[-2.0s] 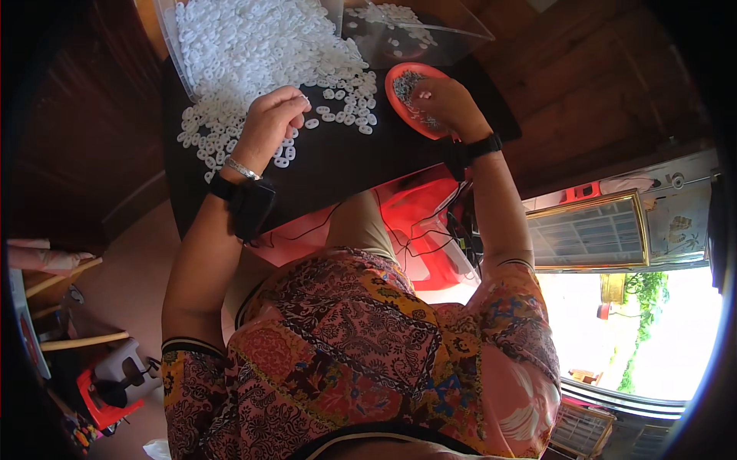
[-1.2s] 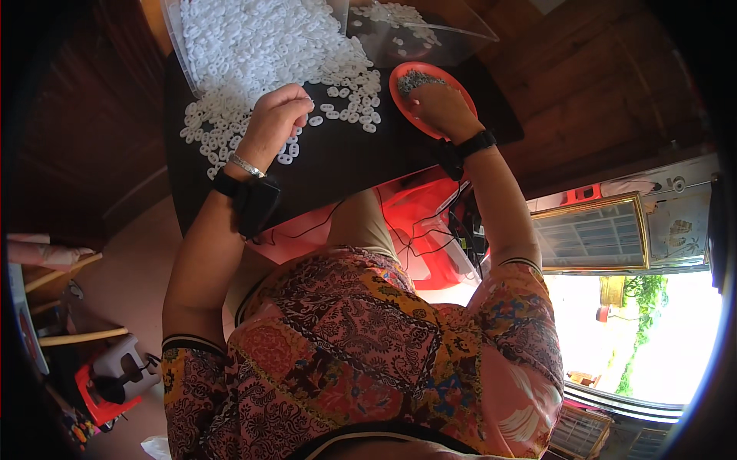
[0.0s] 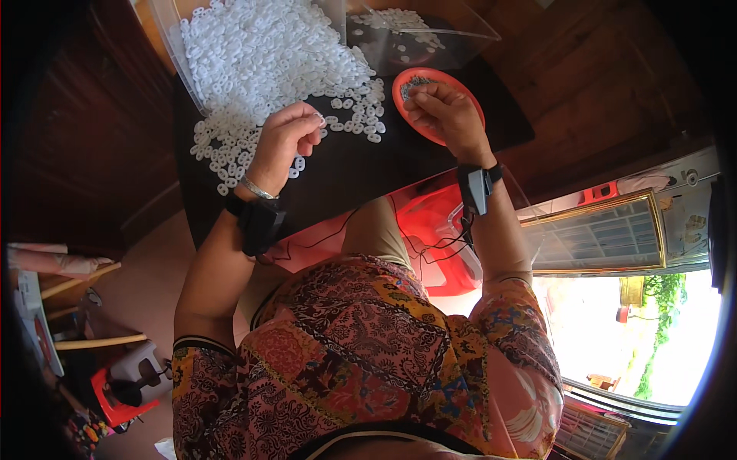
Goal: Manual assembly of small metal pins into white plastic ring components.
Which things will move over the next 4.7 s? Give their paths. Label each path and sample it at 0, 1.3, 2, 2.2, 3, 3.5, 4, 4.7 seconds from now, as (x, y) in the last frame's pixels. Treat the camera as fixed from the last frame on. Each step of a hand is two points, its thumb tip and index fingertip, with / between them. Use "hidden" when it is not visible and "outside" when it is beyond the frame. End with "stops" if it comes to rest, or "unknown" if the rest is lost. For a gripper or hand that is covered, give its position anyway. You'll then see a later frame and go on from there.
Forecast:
small metal pin: (409, 98) (330, 120) (333, 120) (331, 121) hidden hidden hidden hidden
left hand: (318, 117)/(319, 129) (326, 124)/(327, 134) (325, 125)/(325, 136) (326, 127)/(325, 138) (323, 124)/(325, 136) (320, 123)/(322, 133) (323, 125)/(326, 137) (298, 104)/(301, 115)
right hand: (419, 96)/(412, 96) (339, 112)/(335, 119) (340, 115)/(338, 119) (337, 117)/(336, 122) (342, 116)/(337, 112) (341, 118)/(334, 109) (336, 124)/(335, 120) (353, 93)/(354, 91)

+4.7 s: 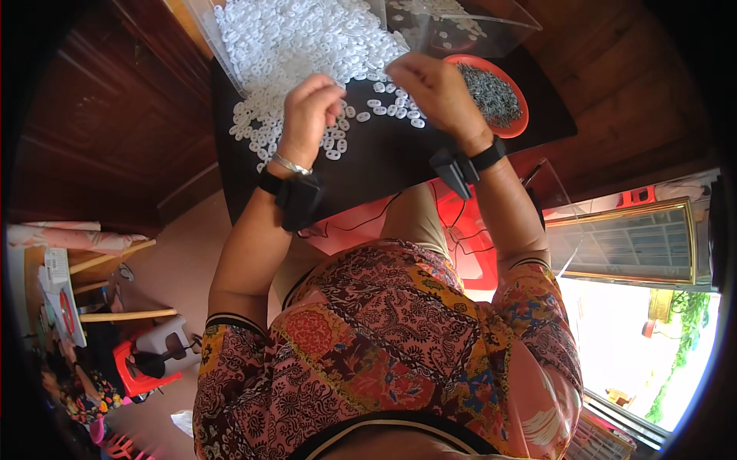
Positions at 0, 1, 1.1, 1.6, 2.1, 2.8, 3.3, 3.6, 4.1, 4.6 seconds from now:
white oval plastic ring: (350, 112) (350, 112) (350, 112) (350, 108) (329, 63) (324, 62) (322, 63) (322, 64) (315, 73) (315, 74)
left hand: (339, 88)/(342, 98) (311, 74)/(317, 81) (311, 74)/(316, 82) (313, 74)/(319, 81) (313, 82)/(321, 92) (315, 84)/(321, 94) (314, 87)/(321, 96) stops
right hand: (395, 78)/(395, 76) (385, 81)/(386, 78) (382, 81)/(383, 76) (356, 108)/(358, 100) (340, 60)/(329, 60) (335, 71)/(328, 65) (331, 75)/(324, 66) (331, 76)/(324, 67) (326, 84)/(319, 77) (324, 87)/(318, 78)

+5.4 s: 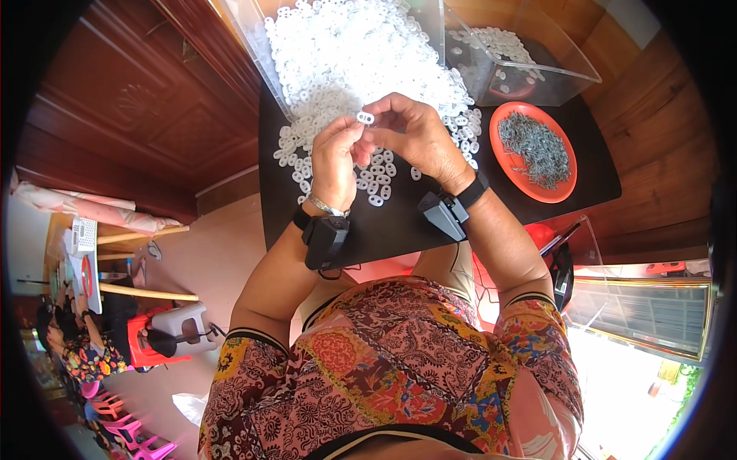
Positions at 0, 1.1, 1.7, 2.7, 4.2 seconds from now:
left hand: (355, 125)/(366, 129) (355, 116)/(368, 130) (353, 114)/(363, 131) (357, 119)/(372, 135) (361, 108)/(367, 126)
right hand: (369, 134)/(367, 118) (365, 143)/(365, 114) (363, 146)/(362, 118) (367, 140)/(370, 122) (528, 12)/outside

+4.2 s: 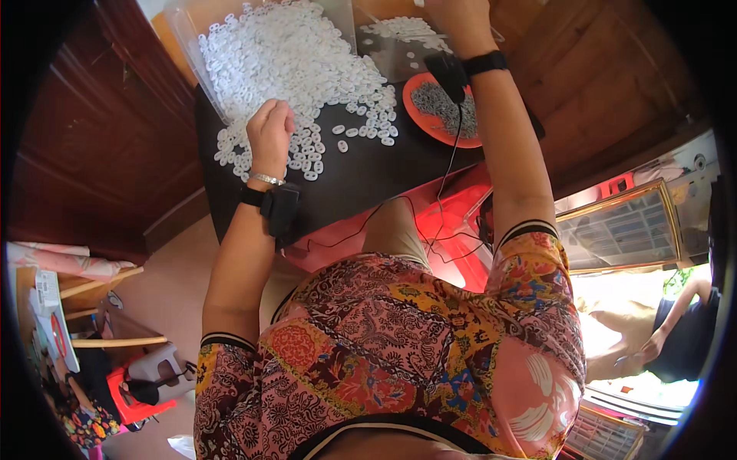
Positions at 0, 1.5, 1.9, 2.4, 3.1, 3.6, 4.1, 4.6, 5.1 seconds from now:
white oval plastic ring: hidden hidden hidden hidden (353, 107) (343, 118) hidden hidden hidden
left hand: (285, 102)/(292, 117) (313, 116)/(317, 126) (278, 103)/(284, 109) (278, 104)/(283, 110) (282, 104)/(289, 111) (304, 109)/(308, 115) (306, 111)/(311, 117) stops
right hand: outside (328, 123)/(327, 110) (349, 103)/(344, 96) (343, 91)/(339, 89) (358, 104)/(356, 104) (348, 114)/(345, 109) (342, 115)/(340, 109) (331, 134)/(333, 128) (331, 132)/(330, 126)

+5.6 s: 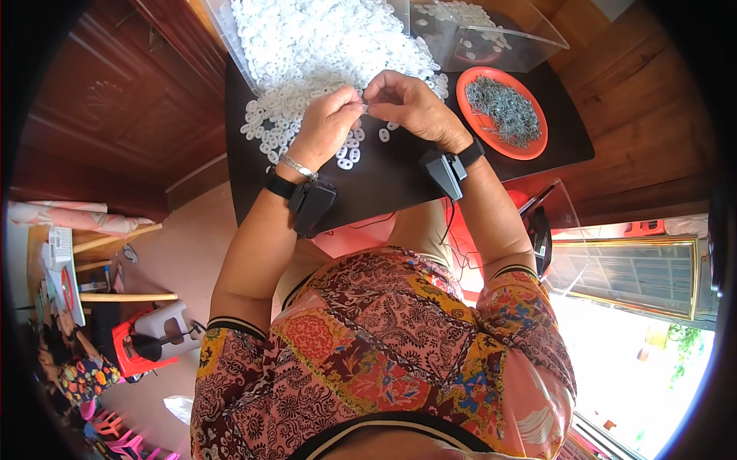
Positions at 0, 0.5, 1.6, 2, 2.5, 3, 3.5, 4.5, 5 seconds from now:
right hand: (371, 111)/(368, 102) (367, 99)/(363, 92) (367, 115)/(364, 104) (393, 115)/(390, 102) (481, 111)/(478, 107) (481, 109)/(477, 108) (493, 92)/(490, 88) (379, 92)/(372, 96) (383, 94)/(379, 98)

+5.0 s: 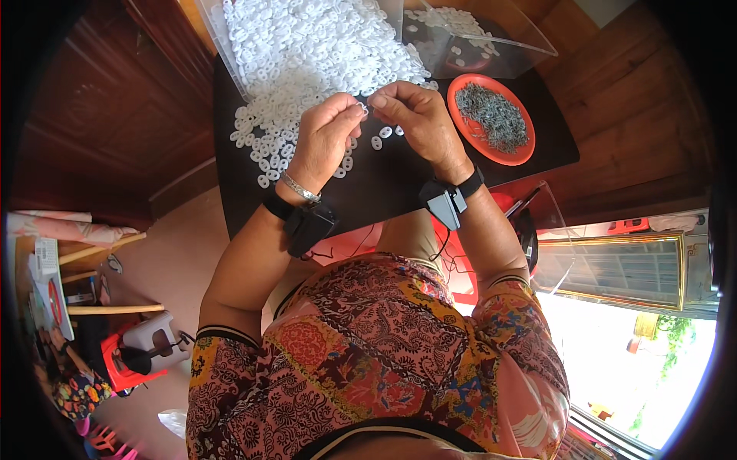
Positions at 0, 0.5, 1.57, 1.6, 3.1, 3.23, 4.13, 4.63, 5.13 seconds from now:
white oval plastic ring: (362, 108) (363, 110) (365, 112) (365, 111) hidden hidden (336, 92) stops
white oval plastic ring: (386, 132) (386, 132) (386, 132) (386, 132) hidden hidden (385, 127) (373, 99) hidden
white oval plastic ring: (377, 143) (377, 143) (377, 143) (377, 143) (377, 143) (377, 143) (377, 143) (377, 143) (369, 118)
left hand: (360, 108)/(363, 120) (361, 110)/(363, 122) (365, 115)/(368, 131) (364, 115)/(367, 130) (364, 124)/(358, 137) (365, 127)/(356, 140) (334, 90)/(338, 108) stops
right hand: (377, 101)/(372, 105) (376, 104)/(372, 106) (373, 113)/(375, 117) (372, 114)/(373, 117) (376, 122)/(376, 118) (377, 125)/(377, 121) (389, 129)/(386, 121) (385, 117)/(380, 104) (372, 121)/(368, 110)

